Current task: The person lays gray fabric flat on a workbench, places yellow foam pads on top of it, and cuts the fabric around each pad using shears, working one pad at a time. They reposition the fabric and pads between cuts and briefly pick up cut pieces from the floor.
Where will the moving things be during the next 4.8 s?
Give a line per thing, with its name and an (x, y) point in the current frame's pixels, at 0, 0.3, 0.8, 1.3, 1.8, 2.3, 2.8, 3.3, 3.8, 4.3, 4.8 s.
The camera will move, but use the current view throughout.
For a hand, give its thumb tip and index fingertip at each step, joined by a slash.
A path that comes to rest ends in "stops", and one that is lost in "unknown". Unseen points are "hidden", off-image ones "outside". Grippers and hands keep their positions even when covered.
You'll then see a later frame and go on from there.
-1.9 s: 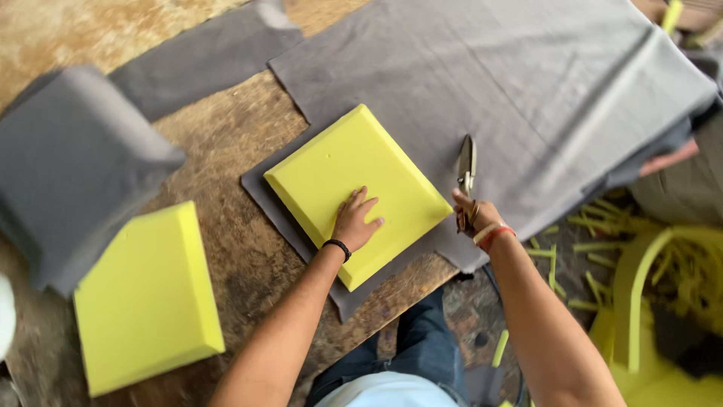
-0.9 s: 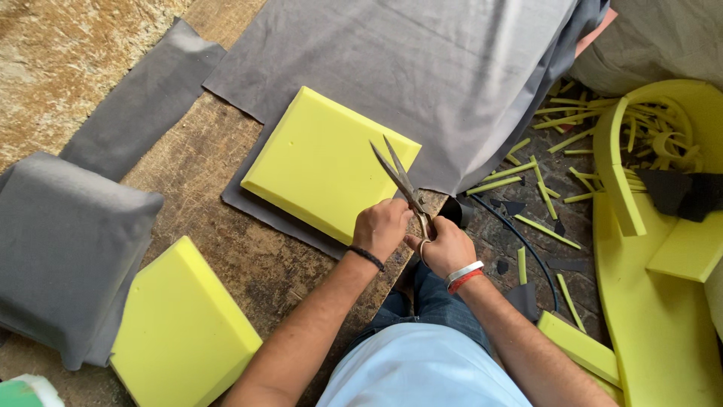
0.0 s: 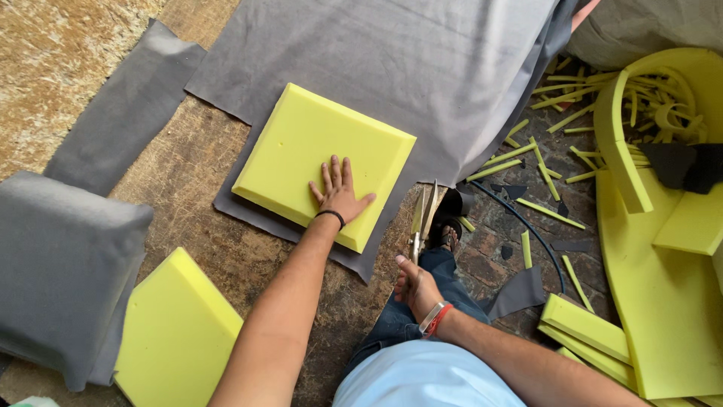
large metal shears: (420, 232) (409, 194) (417, 175) (449, 144) (435, 119) (400, 110) (361, 89) (325, 75) (291, 64) (273, 38) (261, 73)
left hand: (374, 192)/(346, 154) (374, 199)/(347, 157) (374, 200)/(347, 160) (370, 201)/(344, 162) (347, 188)/(321, 153) (344, 187)/(315, 151) (327, 144)/(273, 136) (335, 148)/(269, 143) stops
right hand: (398, 257)/(402, 272) (380, 207)/(382, 223) (389, 187)/(394, 208) (440, 174)/(450, 187) (447, 152)/(462, 159) (412, 146)/(426, 149) (381, 126)/(397, 131) (341, 112)/(364, 115) (321, 95)/(339, 96) (301, 37)/(301, 26) (294, 68)/(292, 55)

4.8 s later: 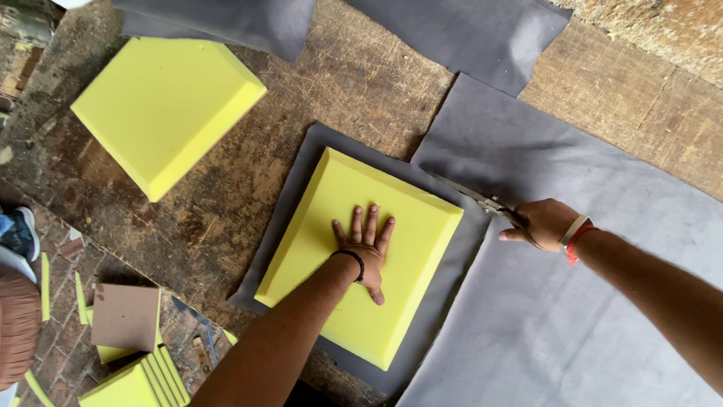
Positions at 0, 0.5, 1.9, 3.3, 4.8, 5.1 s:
large metal shears: (488, 203) (479, 194) (559, 321) stops
square yellow foam pad: (360, 253) (360, 253) (352, 257) (303, 318) (259, 169) hidden
square gray fabric piece: (360, 253) (360, 253) (140, 250) (326, 260) (245, 165) outside
left hand: (376, 303)/(389, 216) (380, 302)/(393, 214) (76, 171)/(98, 158) (230, 251)/(237, 244) (190, 176)/(205, 170) outside
right hand: (499, 240)/(521, 232) (467, 235)/(488, 245) (371, 311)/(394, 324) (420, 335)/(427, 319) (315, 224)/(343, 223) (321, 57)/(335, 63)

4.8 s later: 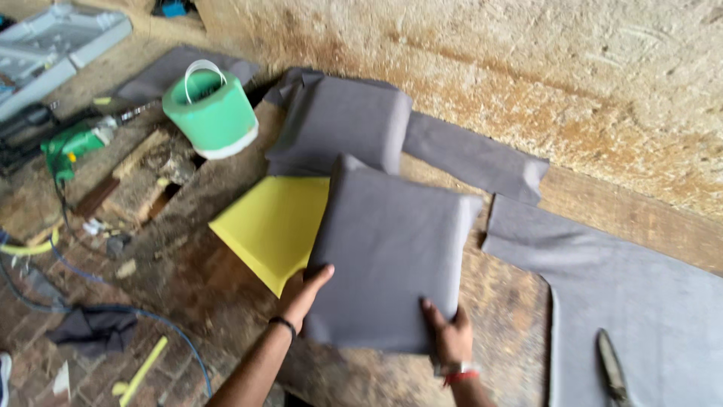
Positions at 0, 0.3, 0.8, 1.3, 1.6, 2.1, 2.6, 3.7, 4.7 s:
square gray fabric piece: (387, 254) (348, 131) (344, 146) stops
left hand: (331, 270)/(323, 270) (301, 152)/(285, 131) (387, 347)/(398, 337) outside outside outside outside outside outside
right hand: (427, 301)/(437, 304) (411, 190)/(413, 194) outside outside outside outside outside outside outside

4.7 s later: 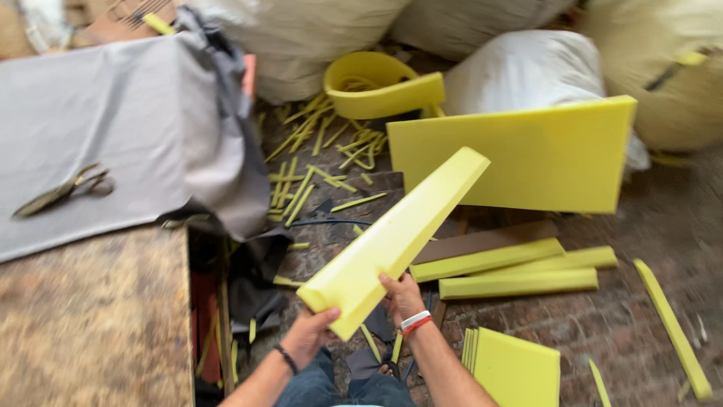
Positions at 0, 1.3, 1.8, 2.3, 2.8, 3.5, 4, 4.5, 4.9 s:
large metal shears: (64, 192) (64, 192) (64, 192) (64, 192) (64, 192) (64, 192) (64, 192) (64, 192) (157, 225)
large gray fabric sheet: (102, 136) (102, 136) (76, 134) (92, 136) (82, 158) (21, 198) stops
long yellow foam pad: (398, 240) outside outside outside outside outside outside outside outside
left hand: (336, 309)/(341, 302) outside outside outside outside (31, 401)/outside outside outside (36, 399)/outside
right hand: (381, 272)/(378, 267) outside (26, 219)/(27, 199) (135, 215)/(132, 214) (189, 251)/(192, 259) (16, 313)/outside (16, 322)/outside (106, 234)/(90, 226) (174, 218)/(160, 210)

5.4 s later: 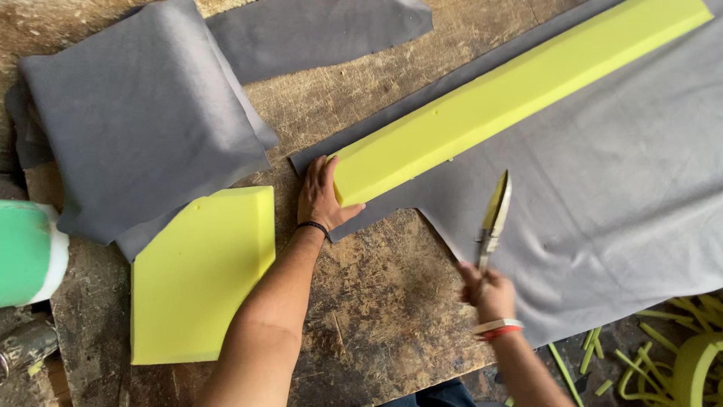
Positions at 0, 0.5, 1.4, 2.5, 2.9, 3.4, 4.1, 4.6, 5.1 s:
large metal shears: (490, 232) (395, 231) (458, 194) (556, 131) (587, 112) (638, 83) (701, 42) outside outside
long yellow foam pad: (520, 96) (494, 106) stops
left hand: (361, 205)/(334, 154) (369, 212)/(342, 162) (370, 216)/(344, 168) (420, 160)/(426, 136) (534, 92)/(541, 81) (532, 95)/(539, 81) (519, 96)/(525, 84) (528, 91)/(527, 71) (605, 68)/(600, 32)
right hand: (466, 265)/(462, 271) (370, 233)/(360, 250) (431, 185)/(423, 202) (511, 128)/(498, 147) (543, 107)/(532, 124) (573, 89)/(559, 108) (632, 49)/(617, 75) (649, 62)/(641, 85) (707, 88)/(721, 105)

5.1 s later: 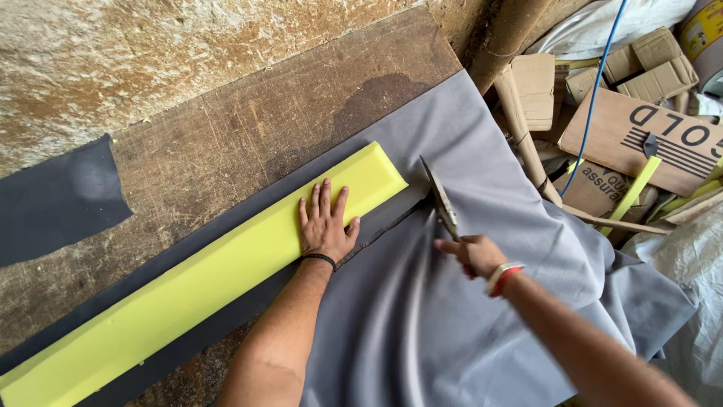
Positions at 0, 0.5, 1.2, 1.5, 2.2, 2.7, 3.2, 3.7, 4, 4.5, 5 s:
large metal shears: (445, 211) (442, 190) (408, 150) (407, 129) (456, 230) stops
long yellow foam pad: (209, 283) (209, 283) (209, 283) (209, 283) (218, 271) (258, 388) outside stops
long gray fabric strip: hidden hidden (222, 275) (222, 275) (222, 275) (222, 275) (210, 264) (254, 354) (269, 378) (270, 389) (247, 395)
left hand: (355, 218)/(343, 185) (355, 219)/(343, 186) (356, 220)/(344, 186) (357, 220)/(344, 186) (247, 295)/(229, 226) (302, 390)/(277, 324) (194, 296)/(194, 312) outside/(166, 404) outside outside outside
right hand: (439, 243)/(457, 258) (440, 224)/(461, 232) (401, 180)/(427, 193) (405, 166)/(420, 177) (478, 267)/(491, 251) (411, 188)/(430, 160) (401, 172)/(412, 164) (478, 257)/(494, 238) (479, 269)/(495, 254) (473, 279)/(472, 271) (308, 357)/(303, 326)

